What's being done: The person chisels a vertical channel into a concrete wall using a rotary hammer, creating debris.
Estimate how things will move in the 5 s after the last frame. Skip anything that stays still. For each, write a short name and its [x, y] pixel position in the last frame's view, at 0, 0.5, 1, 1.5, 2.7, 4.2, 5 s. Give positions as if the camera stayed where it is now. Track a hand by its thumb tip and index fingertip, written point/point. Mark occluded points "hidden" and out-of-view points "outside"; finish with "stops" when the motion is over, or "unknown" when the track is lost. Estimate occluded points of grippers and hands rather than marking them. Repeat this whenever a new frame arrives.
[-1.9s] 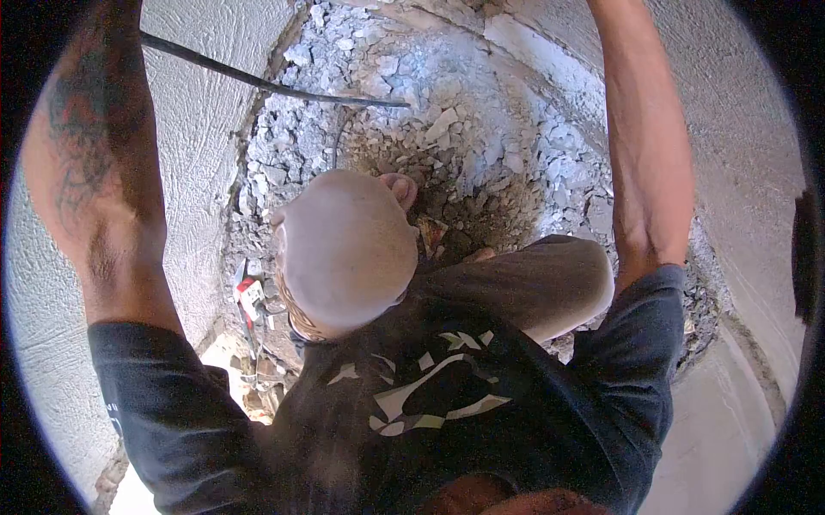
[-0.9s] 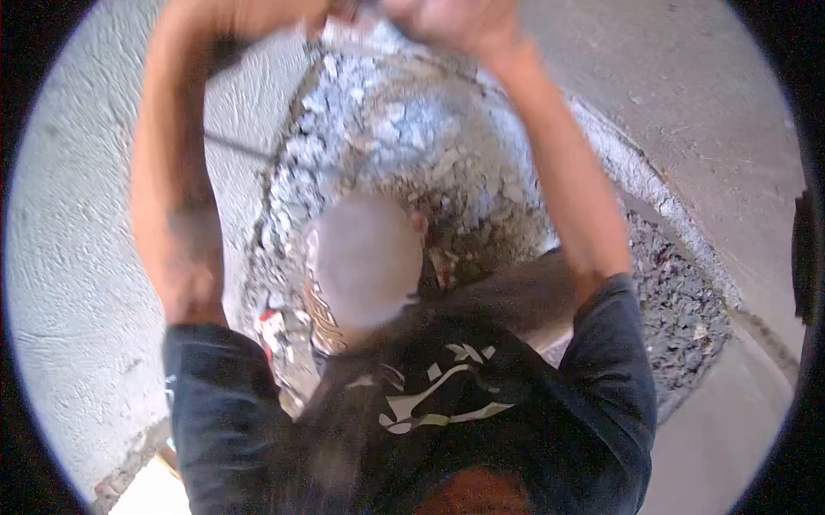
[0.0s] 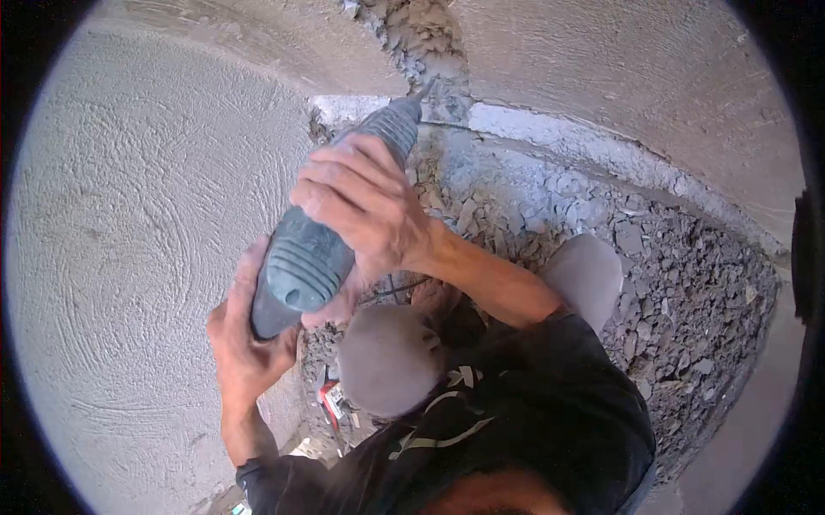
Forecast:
blue Bosch rotary hammer: [322, 232] [319, 143] [370, 154] [352, 230] [406, 161] [369, 134] [346, 105]
left hand: [286, 316]/[260, 237] [247, 221]/[274, 124] [301, 202]/[330, 128] [293, 306]/[299, 222] [338, 208]/[372, 147] [289, 165]/[327, 106] [246, 132]/[291, 61]
right hand: [307, 330]/[309, 196] [298, 234]/[334, 98] [351, 220]/[377, 124] [333, 327]/[354, 201] [395, 259]/[426, 143] [353, 217]/[401, 101] [350, 164]/[388, 62]

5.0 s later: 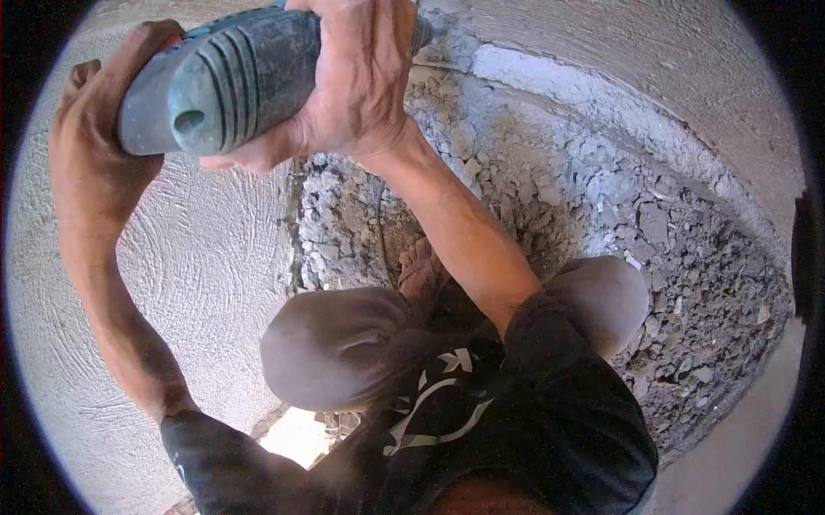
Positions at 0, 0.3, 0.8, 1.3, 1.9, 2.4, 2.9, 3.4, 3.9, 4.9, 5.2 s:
blue Bosch rotary hammer: [251, 77] [250, 34] [222, 4] [233, 32] [359, 200] [348, 206] [320, 181] [315, 188] [217, 192] [210, 108] [200, 67]
left hand: [154, 134]/[173, 39] [134, 94]/[148, 2] [139, 54]/outside [163, 67]/[169, 4] [334, 298]/[314, 237] [335, 295]/[306, 238] [311, 288]/[283, 238] [308, 294]/[282, 249] [205, 330]/[198, 286] [156, 226]/[151, 190] [127, 201]/[135, 179]
right hand: [242, 180]/[294, 0] [202, 133]/outside [205, 58]/outside [245, 35]/outside [382, 123]/[361, 136] [375, 108]/[361, 128] [398, 67]/[356, 82] [380, 83]/[357, 96] [305, 56]/[295, 66] outside/[310, 15] outside

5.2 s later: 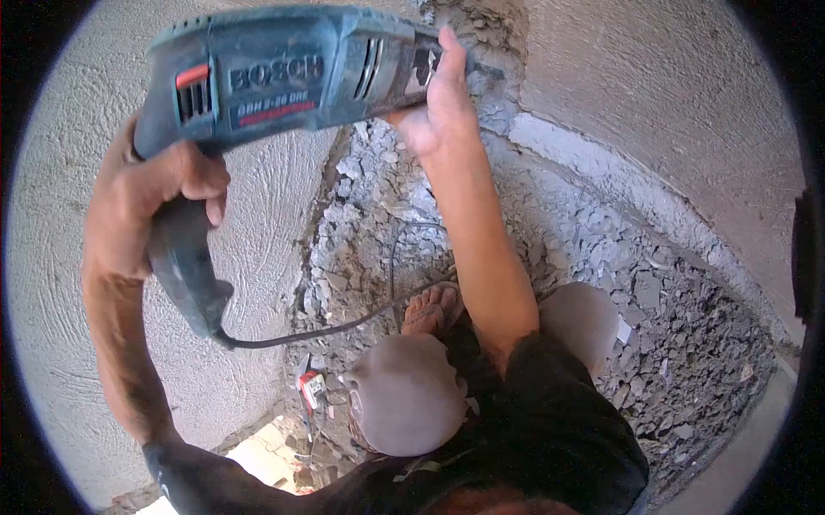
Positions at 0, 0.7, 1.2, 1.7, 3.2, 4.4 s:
blue Bosch rotary hammer: [303, 71] [318, 32] [343, 30] [360, 34] [374, 280] [381, 280]
left hand: [209, 174]/[217, 155] [233, 41]/[208, 69] [270, 5]/[233, 36] [299, 4]/[257, 37] [347, 371]/[313, 306] [365, 381]/[332, 321]
right hand: [449, 27]/[399, 32] [477, 11]/[409, 15] [497, 11]/[426, 10] [501, 18]/[427, 13] [447, 177]/[410, 192] [435, 176]/[418, 189]

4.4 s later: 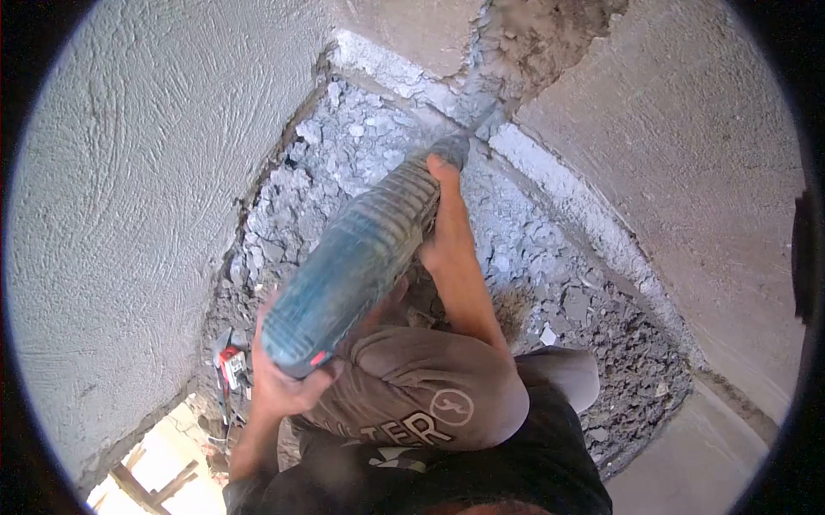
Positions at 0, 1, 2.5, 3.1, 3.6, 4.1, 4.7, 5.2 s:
blue Bosch rotary hammer: [361, 257] [395, 245] [473, 287] [385, 267] [384, 257] [408, 265] [442, 258] [343, 233]
left hand: [330, 369]/[295, 298] [382, 348]/[345, 260] [449, 393]/[419, 304] [368, 388]/[341, 307] [367, 374]/[337, 282] [392, 379]/[353, 277] [401, 368]/[370, 275] [319, 336]/[293, 278]
right hand: [440, 161]/[410, 169] [476, 145]/[431, 155] [540, 188]/[483, 185] [481, 147]/[444, 154] [474, 132]/[439, 141] [493, 134]/[456, 142] [513, 137]/[466, 145] [430, 143]/[409, 148]

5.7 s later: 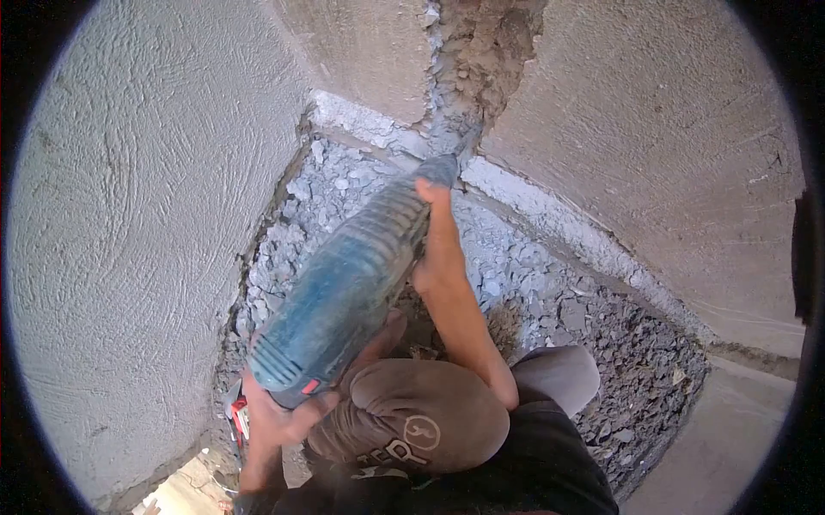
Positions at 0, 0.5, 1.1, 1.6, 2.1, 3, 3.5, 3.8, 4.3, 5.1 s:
blue Bosch rotary hammer: [348, 277] [371, 272] [379, 250] [328, 272] [356, 260] [355, 132] [385, 54] [395, 35] [438, 61] [430, 298]
left hand: [328, 397]/[302, 335] [366, 368]/[328, 314] [352, 358]/[300, 286] [294, 400]/[239, 323] [310, 384]/[279, 286] [322, 225]/[276, 155] [339, 90]/outside [339, 9]/outside [413, 48]/outside [444, 398]/[380, 328]
right hand: [424, 179]/[401, 185] [435, 173]/[402, 181] [448, 165]/[404, 167] [410, 188]/[366, 188] [438, 174]/[385, 168] [459, 107]/[384, 98] [482, 89]/[414, 57] [480, 74]/[428, 44] [503, 95]/[454, 68] [481, 199]/[424, 204]

